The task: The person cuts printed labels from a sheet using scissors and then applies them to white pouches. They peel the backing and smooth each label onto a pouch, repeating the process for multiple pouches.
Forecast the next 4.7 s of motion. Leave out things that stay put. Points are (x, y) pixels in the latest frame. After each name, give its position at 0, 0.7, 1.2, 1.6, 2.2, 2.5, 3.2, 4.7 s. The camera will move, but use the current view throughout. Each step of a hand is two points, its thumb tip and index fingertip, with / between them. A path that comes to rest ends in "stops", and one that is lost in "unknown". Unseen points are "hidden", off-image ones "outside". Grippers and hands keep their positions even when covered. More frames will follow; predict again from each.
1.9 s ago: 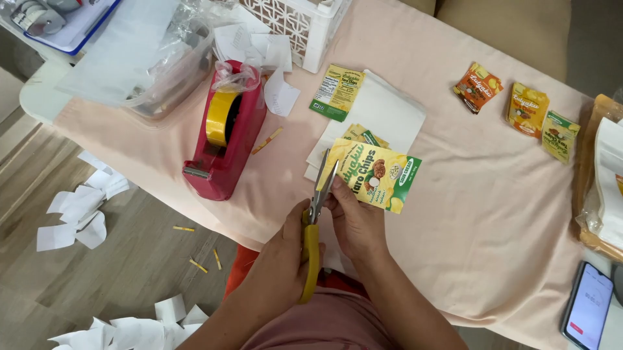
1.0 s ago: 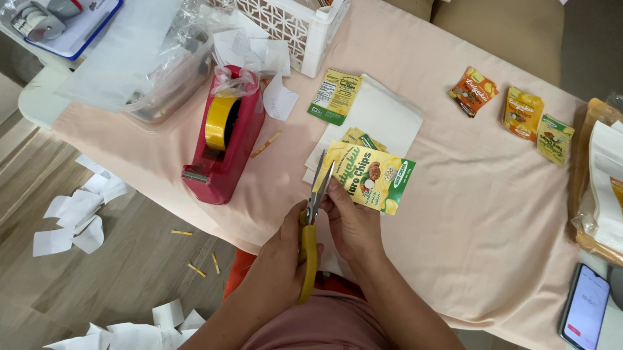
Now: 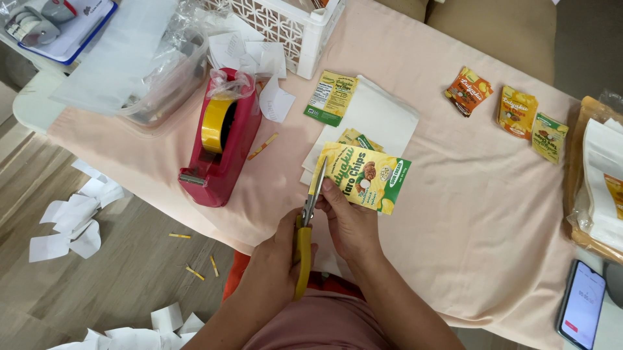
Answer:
yellow-handled scissors: (304, 225) (302, 220) (297, 218) (293, 212) (273, 197) (282, 201) (294, 154) (325, 210)
yellow-green taro chips label: (362, 178) (352, 182) (345, 181) (339, 176) (440, 174) stops
yellow-green taro chips label: hidden hidden hidden hidden (352, 161) (359, 157) (379, 155) (393, 159)
yellow-green taro chips label: hidden hidden hidden hidden hidden hidden (331, 150) (325, 163)
left hand: (315, 249)/(307, 213) (314, 247)/(304, 209) (310, 248)/(299, 209) (307, 237)/(301, 211) (293, 217)/(290, 198) (301, 225)/(297, 199) (320, 178)/(296, 147) (337, 236)/(326, 188)
right hand: (325, 182)/(335, 166) (317, 187)/(322, 177) (309, 188)/(315, 176) (306, 183)/(311, 178) (385, 156)/(394, 143) (351, 173)/(381, 141) (372, 165)/(383, 161) (358, 165)/(367, 145)

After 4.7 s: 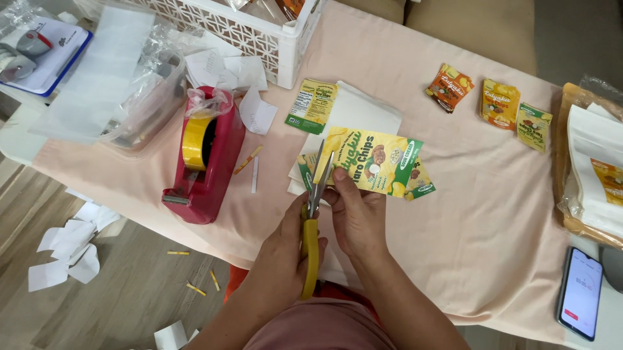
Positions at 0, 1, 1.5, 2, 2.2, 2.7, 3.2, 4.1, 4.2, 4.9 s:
yellow-handled scissors: (311, 218) (309, 218) (308, 218) (307, 219) (306, 219) (302, 214) (300, 212) (263, 191) (270, 195) (284, 175)
yellow-green taro chips label: (372, 162) (366, 164) (365, 164) (362, 164) (360, 163) (348, 168) (345, 169) (442, 183) stops
yellow-green taro chips label: (311, 170) (311, 170) (311, 170) (311, 170) (311, 170) (311, 170) (311, 170) (311, 170) (336, 164) (347, 201)
left hand: (324, 243)/(310, 196) (321, 243)/(307, 196) (320, 243)/(307, 201) (319, 244)/(307, 208) (319, 244)/(307, 210) (316, 241)/(305, 205) (315, 239)/(305, 202) (285, 208)/(278, 189) (289, 214)/(282, 188) (308, 202)/(285, 161)
right hand: (338, 171)/(347, 150) (333, 173)/(342, 152) (332, 173)/(341, 152) (330, 172)/(342, 152) (329, 172)/(341, 150) (320, 178)/(328, 160) (315, 179)/(321, 160) (341, 170)/(355, 147) (325, 181)/(359, 147) (358, 174)/(353, 157)

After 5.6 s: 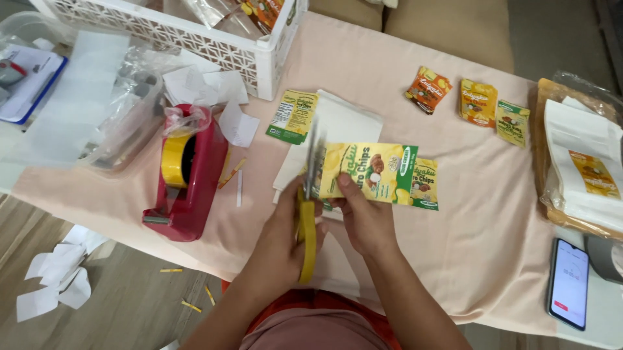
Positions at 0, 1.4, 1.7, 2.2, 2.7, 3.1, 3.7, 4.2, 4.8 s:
yellow-handled scissors: (308, 199) (313, 224) (312, 224) (313, 225) (310, 221) (308, 221) (299, 218) (254, 198) (272, 203)
yellow-green taro chips label: (369, 173) (369, 170) (370, 170) (368, 170) (361, 173) (355, 176) (345, 178) (396, 171) (436, 186)
yellow-green taro chips label: (307, 176) (307, 176) (307, 176) (307, 176) (307, 176) (307, 176) (307, 176) (307, 176) (331, 169)
left hand: (325, 225)/(308, 176) (324, 248)/(311, 200) (323, 249)/(313, 203) (325, 251)/(314, 209) (325, 250)/(314, 209) (323, 248)/(310, 208) (316, 243)/(303, 207) (275, 210)/(269, 193) (293, 227)/(281, 196)
right hand: (342, 176)/(344, 163) (340, 170)/(345, 153) (340, 170)/(345, 156) (339, 170)/(346, 153) (332, 174)/(339, 157) (328, 176)/(333, 161) (316, 178)/(318, 164) (389, 157)/(373, 164) (327, 176)/(355, 135)

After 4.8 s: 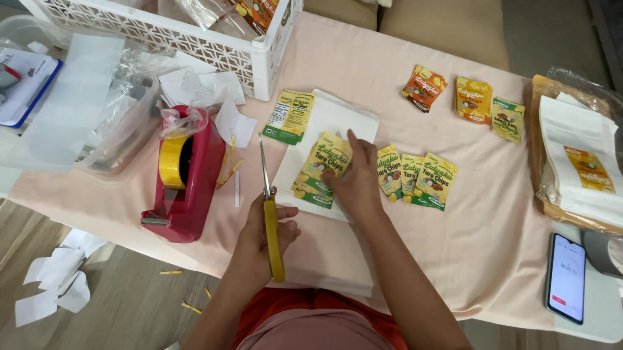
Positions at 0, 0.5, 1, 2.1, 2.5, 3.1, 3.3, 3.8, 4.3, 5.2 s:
yellow-handled scissors: (270, 201) (270, 183) (275, 184) (314, 225) (314, 225) (314, 224) (314, 225) (308, 219) (306, 219) (249, 199)
yellow-green taro chips label: (326, 163) (318, 201) (342, 181) (371, 168) (372, 168) (371, 168) (371, 169) (357, 173) (353, 173) (382, 161)
left hand: (291, 225)/(279, 194) (292, 206)/(264, 166) (299, 208)/(274, 169) (327, 249)/(313, 198) (327, 249)/(313, 200) (326, 249)/(314, 205) (327, 250)/(314, 207) (324, 244)/(310, 202) (323, 246)/(308, 205) (268, 210)/(266, 196)
right hand: (324, 174)/(352, 133) (330, 185)/(324, 171) (314, 194)/(316, 184) (338, 174)/(341, 153) (337, 175)/(344, 152) (336, 174)/(344, 154) (335, 175)/(343, 154) (323, 180)/(321, 173) (320, 180)/(319, 170) (357, 155)/(352, 169)

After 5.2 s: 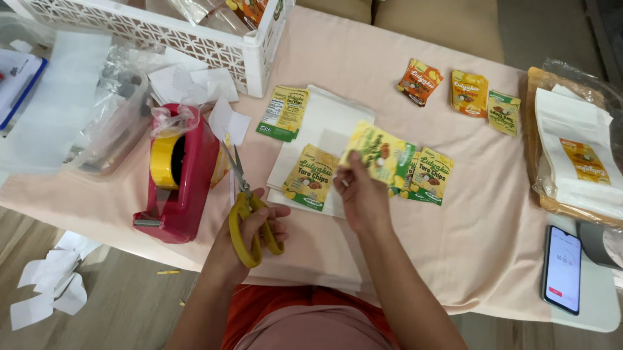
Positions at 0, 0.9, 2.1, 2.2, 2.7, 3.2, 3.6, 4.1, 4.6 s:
yellow-handled scissors: (245, 196) (258, 195) (309, 226) (308, 223) (306, 222) (305, 222) (305, 222) (302, 218) (300, 218)
yellow-green taro chips label: (379, 156) (430, 175) stops
yellow-green taro chips label: (311, 177) (317, 169) (373, 163) (369, 167) (365, 169) (363, 167) (363, 167) (353, 172) (348, 173)
left hand: (265, 208)/(263, 194) (284, 217)/(267, 180) (321, 252)/(303, 196) (320, 250)/(303, 195) (319, 247)/(301, 194) (316, 246)/(303, 198) stops
right hand: (354, 150)/(349, 164) (336, 163)/(352, 139) (334, 171)/(334, 164) (330, 175)/(331, 167) (325, 175)/(329, 165) (323, 175)/(327, 166) (324, 174)/(326, 165) (315, 181)/(319, 176) (310, 182)/(315, 174)

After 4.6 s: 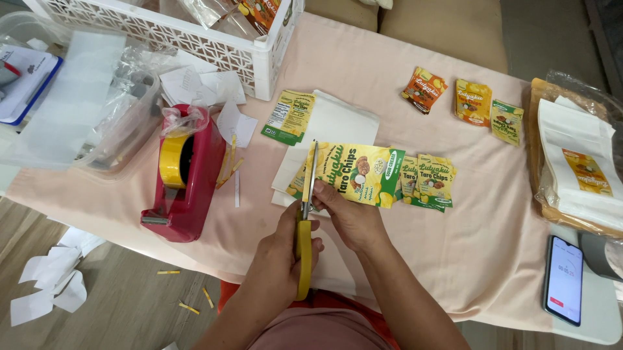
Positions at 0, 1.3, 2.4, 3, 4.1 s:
yellow-handled scissors: (305, 219) (263, 194) (291, 198) (316, 224) (314, 224)
yellow-green taro chips label: (356, 174) (428, 181) stops
yellow-green taro chips label: (299, 180) (299, 180) (357, 178) (374, 169) (375, 171)
left hand: (319, 246)/(306, 203) (284, 209)/(277, 188) (310, 222)/(290, 177) (327, 249)/(316, 199) (324, 252)/(315, 202)
right hand: (316, 183)/(321, 176) (313, 195)/(344, 152) (330, 185)/(332, 179) (341, 173)/(347, 155) (340, 175)/(347, 159)

